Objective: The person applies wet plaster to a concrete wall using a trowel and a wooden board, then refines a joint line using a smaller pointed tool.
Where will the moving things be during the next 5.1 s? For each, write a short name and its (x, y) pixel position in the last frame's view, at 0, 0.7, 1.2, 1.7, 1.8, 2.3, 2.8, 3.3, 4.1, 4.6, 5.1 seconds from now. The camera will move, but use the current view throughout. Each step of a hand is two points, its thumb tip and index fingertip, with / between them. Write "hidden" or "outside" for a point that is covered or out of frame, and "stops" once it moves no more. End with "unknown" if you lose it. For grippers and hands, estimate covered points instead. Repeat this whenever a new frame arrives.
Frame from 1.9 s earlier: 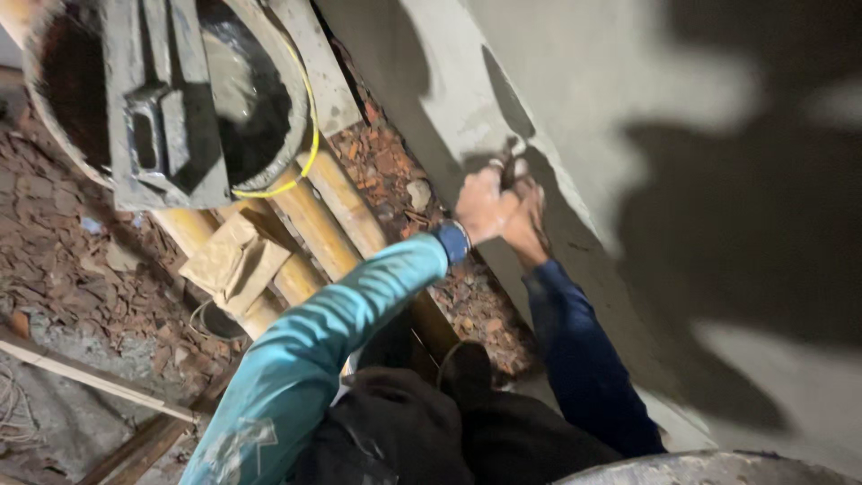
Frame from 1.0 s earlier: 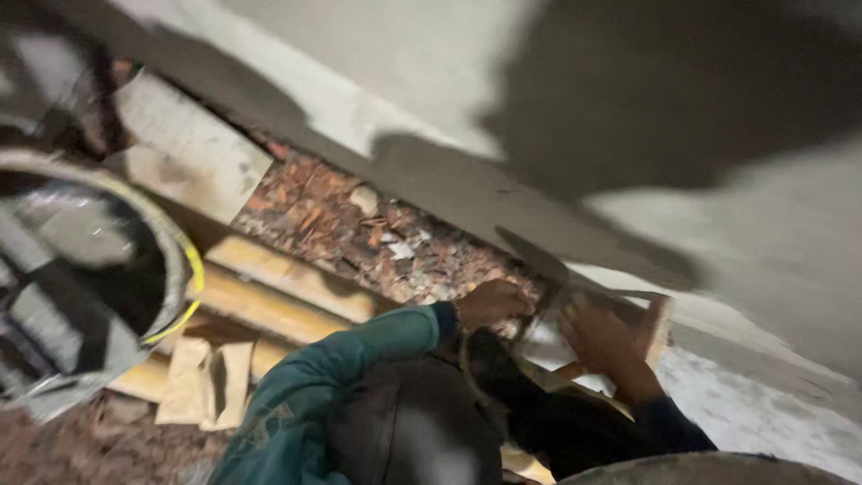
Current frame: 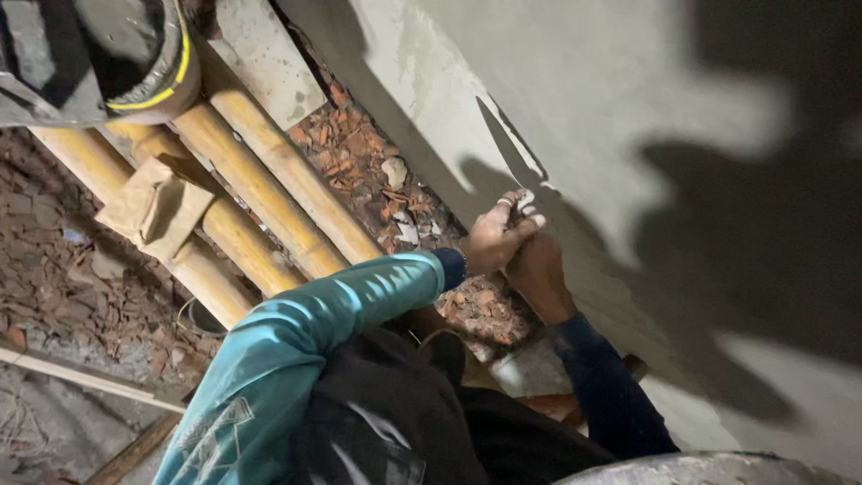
pointed metal trowel: (519, 163) (526, 156) (533, 158) (546, 162) (533, 155) (559, 180) (549, 160) (573, 182) (573, 203) (545, 183) (559, 170)
left hand: (542, 215)/(524, 192) (527, 202)/(528, 195) (534, 200)/(530, 199) (548, 201)/(544, 211) (538, 181)/(527, 193) (568, 217)/(566, 216) (555, 196)/(554, 197) (578, 218)/(577, 214) (581, 243)/(576, 245) (553, 211)/(547, 211) (568, 204)/(564, 205)
right hand: (502, 244)/(509, 236) (519, 223)/(527, 207) (530, 224)/(529, 207) (532, 239)/(540, 208) (526, 212)/(528, 187) (545, 250)/(561, 231) (547, 218)/(553, 205) (569, 229)/(574, 224) (571, 256)/(575, 238) (543, 247)/(552, 216) (554, 225)/(559, 231)

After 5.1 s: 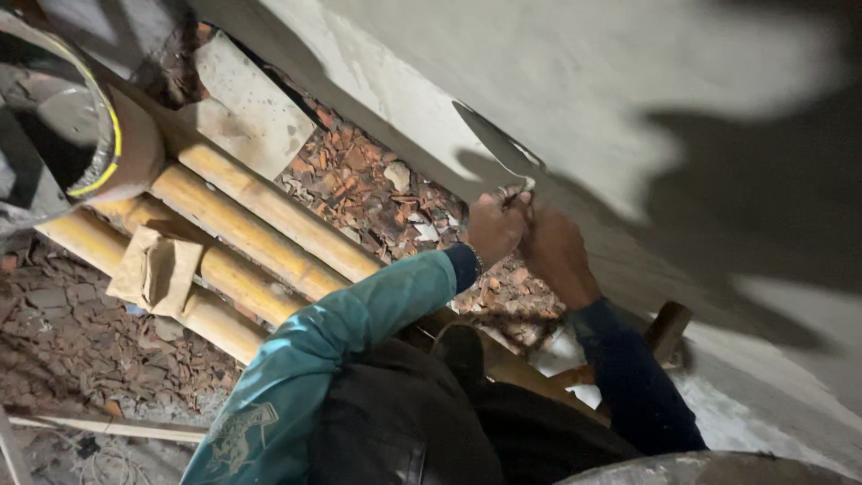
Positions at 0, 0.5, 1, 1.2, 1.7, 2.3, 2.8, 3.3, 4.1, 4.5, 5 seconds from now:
pointed metal trowel: (510, 156) (494, 143) (493, 125) (484, 128) (493, 130) (469, 113) (449, 102) (430, 93) (415, 93) (467, 193) (613, 302)
left hand: (525, 191)/(525, 191) (505, 178)/(506, 172) (499, 165)/(488, 170) (493, 162)/(491, 157) (499, 175)/(501, 172) (477, 154)/(476, 150) (461, 141)/(460, 137) (446, 128)/(434, 140) (424, 129)/(426, 124) (476, 227)/(482, 225) (565, 373)/(563, 382)
right hand: (517, 214)/(527, 218) (498, 213)/(507, 208) (494, 197)/(494, 171) (476, 201)/(484, 177) (489, 215)/(503, 205) (462, 190)/(468, 176) (449, 177)/(450, 147) (443, 182)/(443, 161) (422, 153)/(436, 140) (473, 243)/(479, 247) (624, 355)/(628, 349)

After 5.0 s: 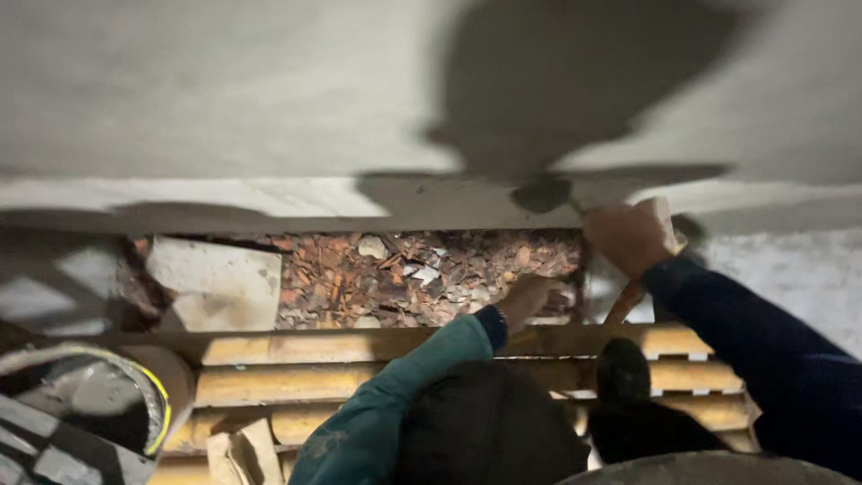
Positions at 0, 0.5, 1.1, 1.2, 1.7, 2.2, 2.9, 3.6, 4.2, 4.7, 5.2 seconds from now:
pointed metal trowel: (555, 197) (571, 238) (511, 147) (510, 144) (484, 134) (472, 144) (489, 127) (471, 128) (447, 118) (461, 119) (458, 150)
left hand: (562, 283)/(569, 292) (489, 276)/(492, 272) (605, 304)/(612, 292) (580, 254)/(584, 239) (518, 154)/(517, 154) (506, 160)/(507, 162) (525, 144)/(533, 152) (504, 150)/(503, 147) (471, 132)/(468, 137) (494, 137)/(490, 141) (477, 183)/(474, 180)
right hand: (595, 233)/(596, 225) (631, 267)/(600, 260) (548, 184)/(556, 177) (544, 182)/(555, 173) (526, 171)/(535, 166) (513, 193)/(504, 163) (528, 167)/(540, 155) (506, 170)/(503, 157) (473, 157)/(486, 149) (468, 160)/(478, 152) (486, 181)/(486, 177)

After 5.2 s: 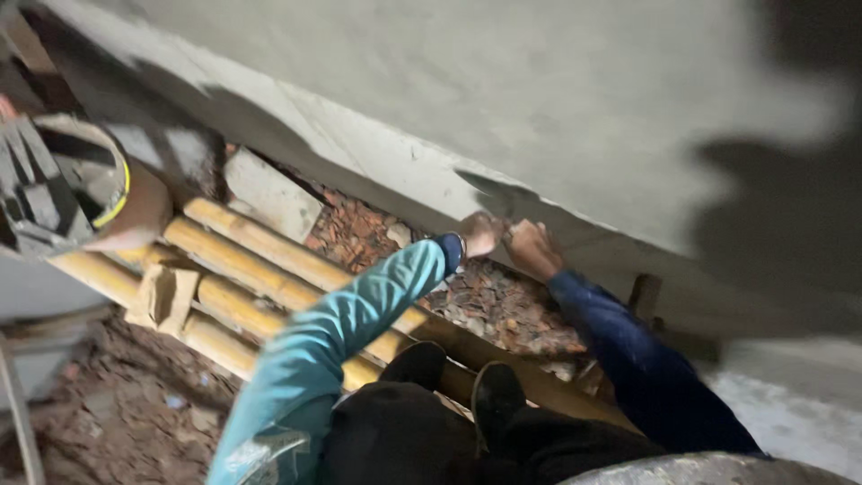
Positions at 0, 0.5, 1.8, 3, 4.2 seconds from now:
pointed metal trowel: (494, 197) (498, 197) (501, 172) (525, 174) (525, 180)
left hand: (497, 233)/(495, 230) (522, 242)/(536, 223) (516, 195)/(504, 206) (544, 200)/(534, 209) (543, 203)/(542, 204)
right hand: (506, 237)/(507, 234) (514, 245)/(527, 235) (509, 216)/(519, 215) (538, 232)/(541, 209) (552, 235)/(557, 228)

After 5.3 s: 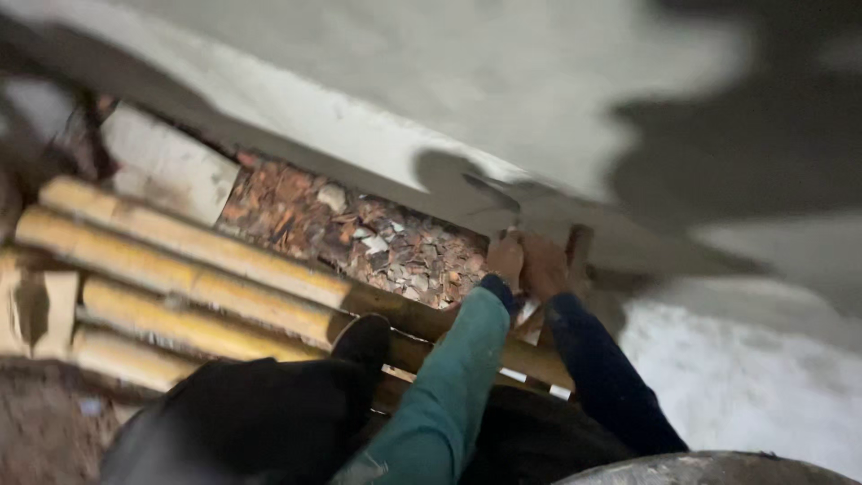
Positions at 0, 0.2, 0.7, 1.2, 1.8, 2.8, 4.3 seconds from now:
pointed metal trowel: (502, 202) (519, 215) (594, 307) (579, 296) (567, 191) (548, 162) (584, 178)
left hand: (523, 241)/(527, 238) (547, 243)/(545, 251) (633, 314)/(643, 336) (613, 298)/(617, 299) (604, 226)/(606, 224) (578, 189)/(588, 191) (611, 205)/(616, 206)
right hand: (514, 261)/(513, 244) (543, 268)/(550, 258) (607, 325)/(630, 335) (601, 317)/(607, 306) (607, 253)/(608, 224) (583, 241)/(592, 201) (564, 225)/(570, 195)

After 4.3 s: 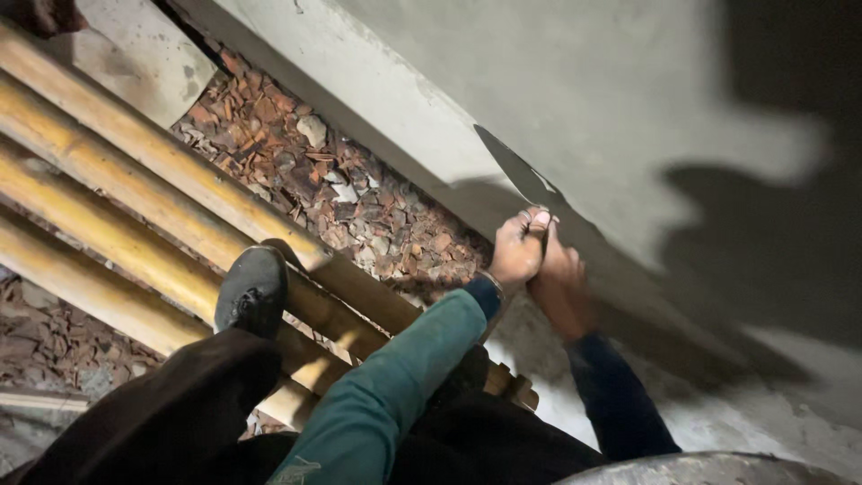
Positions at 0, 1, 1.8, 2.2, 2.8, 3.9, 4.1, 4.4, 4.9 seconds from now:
pointed metal trowel: (525, 179) (573, 211) (545, 209) (555, 196) (527, 172) (485, 166) (493, 182) (557, 211) (576, 225)
left hand: (543, 214)/(548, 217) (596, 249)/(584, 252) (561, 240)/(564, 237) (577, 234)/(571, 232) (545, 208)/(553, 213) (500, 197)/(507, 201) (499, 217)/(495, 214) (581, 253)/(570, 255) (605, 261)/(600, 260)
right hand: (492, 220)/(508, 193) (572, 283)/(582, 258) (551, 270)/(562, 238) (556, 270)/(576, 244) (538, 249)/(550, 228) (503, 218)/(510, 205) (512, 241)/(516, 208) (567, 279)/(570, 262) (589, 285)/(595, 276)

